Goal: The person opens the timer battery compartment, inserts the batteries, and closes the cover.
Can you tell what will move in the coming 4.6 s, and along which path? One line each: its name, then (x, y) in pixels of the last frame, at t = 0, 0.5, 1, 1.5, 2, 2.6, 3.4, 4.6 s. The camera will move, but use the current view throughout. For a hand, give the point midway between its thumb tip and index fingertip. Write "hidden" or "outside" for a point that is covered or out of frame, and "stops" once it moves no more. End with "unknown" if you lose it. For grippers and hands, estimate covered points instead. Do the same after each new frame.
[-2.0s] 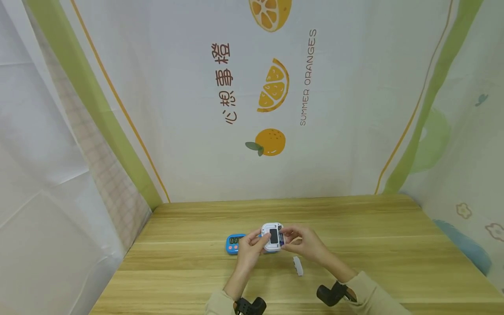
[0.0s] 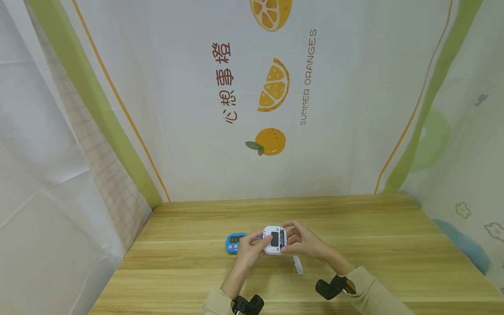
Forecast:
white battery cover: (298, 265) (298, 265) (298, 265) (298, 265) (297, 265) (299, 264) (300, 253) (282, 238)
right hand: (277, 239) (279, 239) (280, 239) (293, 247) (293, 264) (294, 265) (296, 248) (278, 232)

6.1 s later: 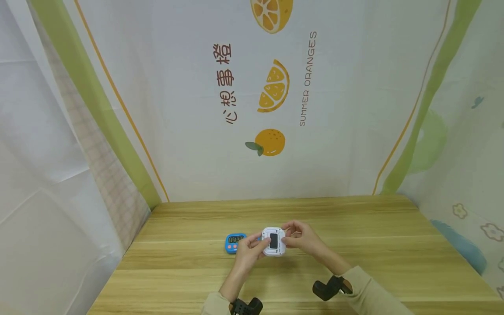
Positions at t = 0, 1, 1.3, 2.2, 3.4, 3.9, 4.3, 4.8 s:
white digital timer: (273, 242) (276, 242) (276, 238) (278, 235) (283, 241) (296, 242) (301, 238) (301, 238)
left hand: (264, 236) (268, 237) (267, 233) (266, 237) (274, 239) (287, 243) (292, 240) (291, 240)
right hand: (278, 236) (279, 238) (280, 236) (284, 235) (286, 243) (297, 244) (303, 240) (303, 240)

